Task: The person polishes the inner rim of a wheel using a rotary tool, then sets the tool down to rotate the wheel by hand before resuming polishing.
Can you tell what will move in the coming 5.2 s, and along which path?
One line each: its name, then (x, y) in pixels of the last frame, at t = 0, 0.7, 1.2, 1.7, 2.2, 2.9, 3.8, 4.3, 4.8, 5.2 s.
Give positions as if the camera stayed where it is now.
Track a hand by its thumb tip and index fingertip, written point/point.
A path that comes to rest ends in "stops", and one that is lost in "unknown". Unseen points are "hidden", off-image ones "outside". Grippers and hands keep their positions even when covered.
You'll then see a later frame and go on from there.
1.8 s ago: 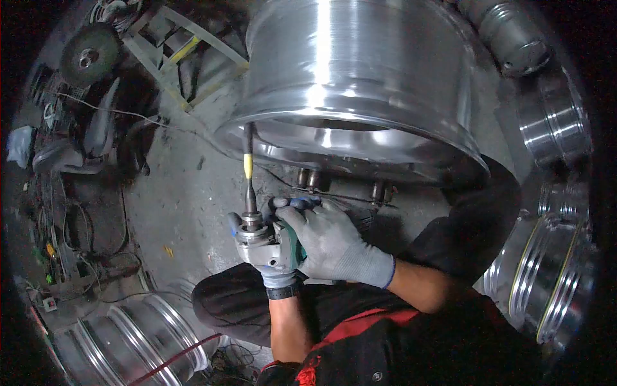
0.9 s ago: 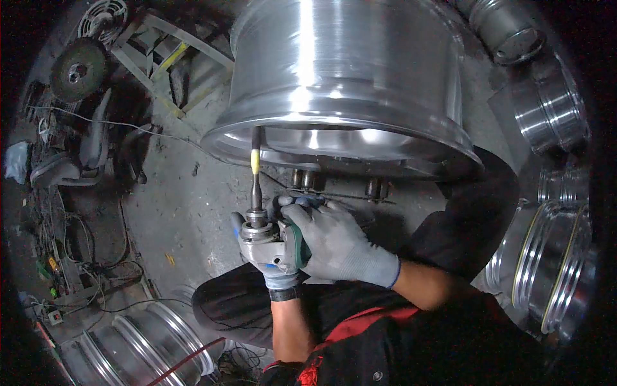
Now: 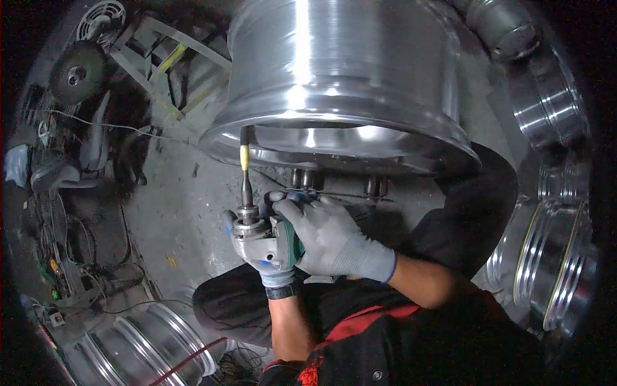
green angle grinder with long polishing bit: (264, 239) (266, 242) (268, 241) (270, 240) (267, 240) (274, 236) (266, 237) (268, 238) (265, 237) (277, 232)
left hand: (246, 215)/(264, 200) (262, 216)/(263, 203) (242, 216)/(264, 204) (263, 214)/(258, 203) (246, 216)/(265, 197) (264, 213)/(262, 200) (240, 215)/(261, 194) (236, 219)/(264, 198) (267, 213)/(243, 202) (277, 213)/(248, 200)
right hand: (293, 246)/(280, 198) (296, 242)/(277, 197) (298, 241)/(280, 199) (290, 242)/(278, 202) (289, 241)/(274, 202) (293, 242)/(278, 198) (287, 244)/(271, 201) (289, 247)/(271, 204) (285, 245)/(268, 202) (289, 247)/(279, 206)

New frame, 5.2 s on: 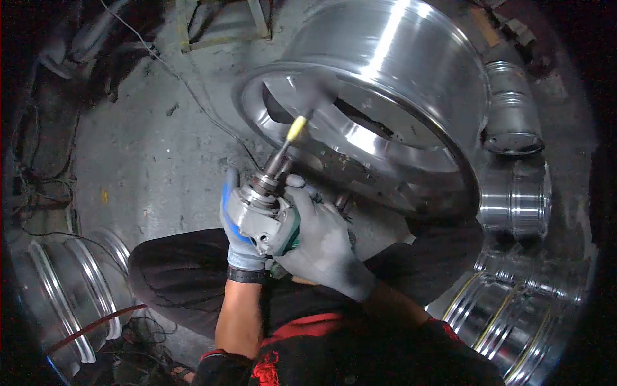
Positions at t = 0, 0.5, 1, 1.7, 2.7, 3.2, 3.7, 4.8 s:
green angle grinder with long polishing bit: (263, 212) (260, 215) (271, 215) (259, 214) (279, 236) (260, 235) (296, 235) (304, 226)
left hand: (268, 192)/(238, 164) (235, 183)/(256, 171) (231, 180)/(262, 176) (224, 180)/(249, 165) (279, 204)/(277, 193) (269, 207)/(259, 196) (268, 194)/(304, 198) (270, 186)/(325, 192)
right hand: (274, 233)/(285, 185) (269, 239)/(283, 181) (281, 236)/(295, 185) (275, 240)/(289, 174) (294, 262)/(313, 208) (286, 265)/(300, 207) (301, 259)/(319, 209) (308, 243)/(316, 209)

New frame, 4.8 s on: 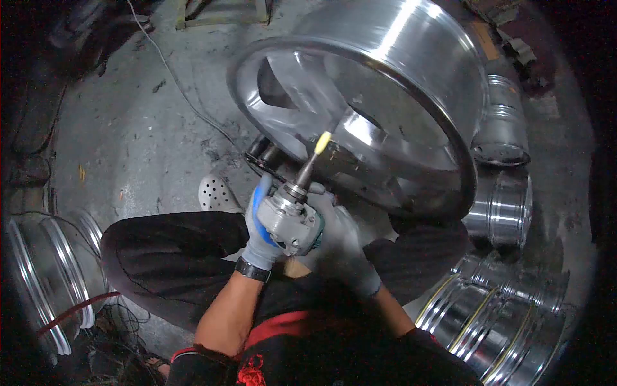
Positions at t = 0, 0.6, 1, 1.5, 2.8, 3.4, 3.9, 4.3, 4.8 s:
green angle grinder with long polishing bit: (291, 214) (311, 225) (297, 218) (310, 229) (308, 224) (295, 217) (292, 212) (311, 220) (310, 220)
left hand: (257, 170)/(316, 179) (287, 183)/(339, 196) (266, 175)/(315, 182) (282, 185)/(336, 197) (283, 177)/(327, 185) (266, 172)/(312, 179) (258, 170)/(316, 173) (284, 176)/(324, 183) (285, 175)/(329, 184)
right hand: (293, 232)/(304, 197) (308, 244)/(321, 207) (296, 240)/(314, 198) (309, 247)/(327, 209) (305, 245)/(327, 204) (294, 244)/(317, 195) (293, 240)/(313, 189) (306, 245)/(329, 203) (307, 243)/(327, 200)

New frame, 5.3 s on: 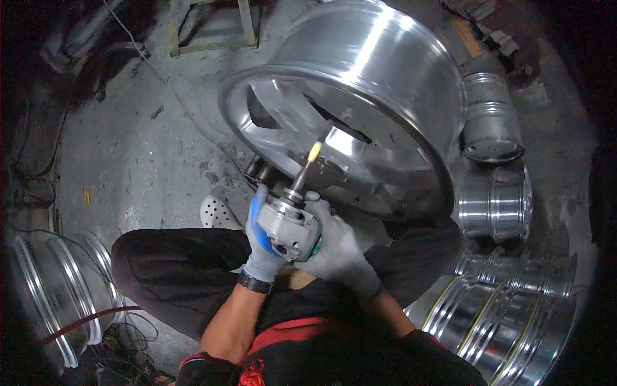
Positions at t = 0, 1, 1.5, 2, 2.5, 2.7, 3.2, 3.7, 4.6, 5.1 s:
green angle grinder with long polishing bit: (290, 223) (298, 227) (292, 224) (299, 226) (295, 223) (291, 218) (300, 225) (278, 214) (293, 223) (246, 207)
left hand: (258, 184)/(307, 184) (272, 189)/(317, 189) (266, 187)/(317, 191) (267, 186)/(323, 193) (262, 185)/(314, 188) (254, 180)/(307, 182) (274, 186)/(323, 194) (242, 177)/(285, 171) (268, 185)/(314, 184) (211, 177)/(245, 166)
right hand: (288, 247)/(304, 201) (297, 249)/(312, 208) (294, 248)/(308, 204) (300, 251)/(312, 210) (294, 250)/(310, 203) (293, 247)/(305, 200) (300, 252)/(314, 207) (283, 243)/(294, 191) (296, 252)/(308, 207) (259, 235)/(271, 180)

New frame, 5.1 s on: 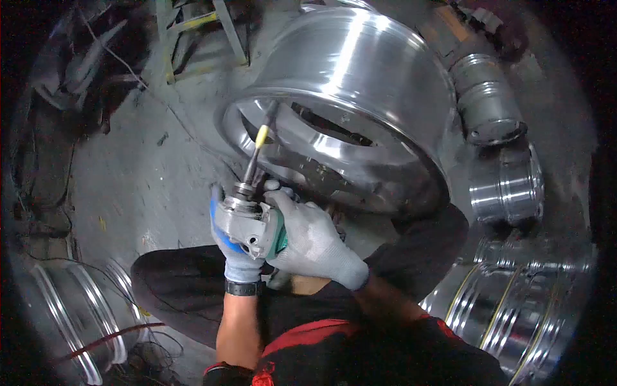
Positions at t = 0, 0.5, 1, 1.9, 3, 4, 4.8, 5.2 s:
green angle grinder with long polishing bit: (249, 218) (285, 231) (241, 222) (287, 274) (277, 292) (279, 289) stops
left hand: (214, 194)/(246, 181) (255, 198)/(287, 195) (213, 192)/(246, 185) (191, 165)/(193, 147) (240, 74)/(230, 67) (267, 81)/(259, 68) (298, 89)/(287, 71) (315, 105)/(303, 82)
right hand: (264, 244)/(269, 191) (293, 251)/(307, 204) (267, 236)/(269, 183) (308, 283)/(308, 248) (309, 293)/(293, 264) (313, 293)/(296, 264) (309, 289)/(293, 260) (307, 291)/(292, 262)

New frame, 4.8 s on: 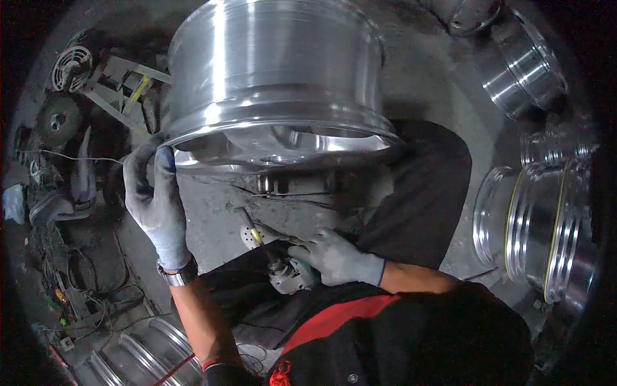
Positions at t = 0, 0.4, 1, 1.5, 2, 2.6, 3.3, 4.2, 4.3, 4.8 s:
green angle grinder with long polishing bit: (287, 272) (289, 274) (291, 269) (282, 241) (274, 230) (280, 230) (262, 229) (272, 228) stops
left hand: (160, 148)/(155, 136) (175, 149)/(163, 137) (141, 186)/(134, 165) (266, 251)/(256, 218) (288, 239)/(274, 219) (290, 238)/(283, 221) (266, 235)/(263, 222) (275, 231)/(268, 221) stops
right hand: (318, 266)/(291, 245) (316, 268)/(290, 248) (304, 279)/(292, 246) (295, 250)/(288, 214) (290, 244)/(280, 207) (290, 244)/(284, 208) (279, 247)/(273, 207) (287, 245)/(283, 210) stops

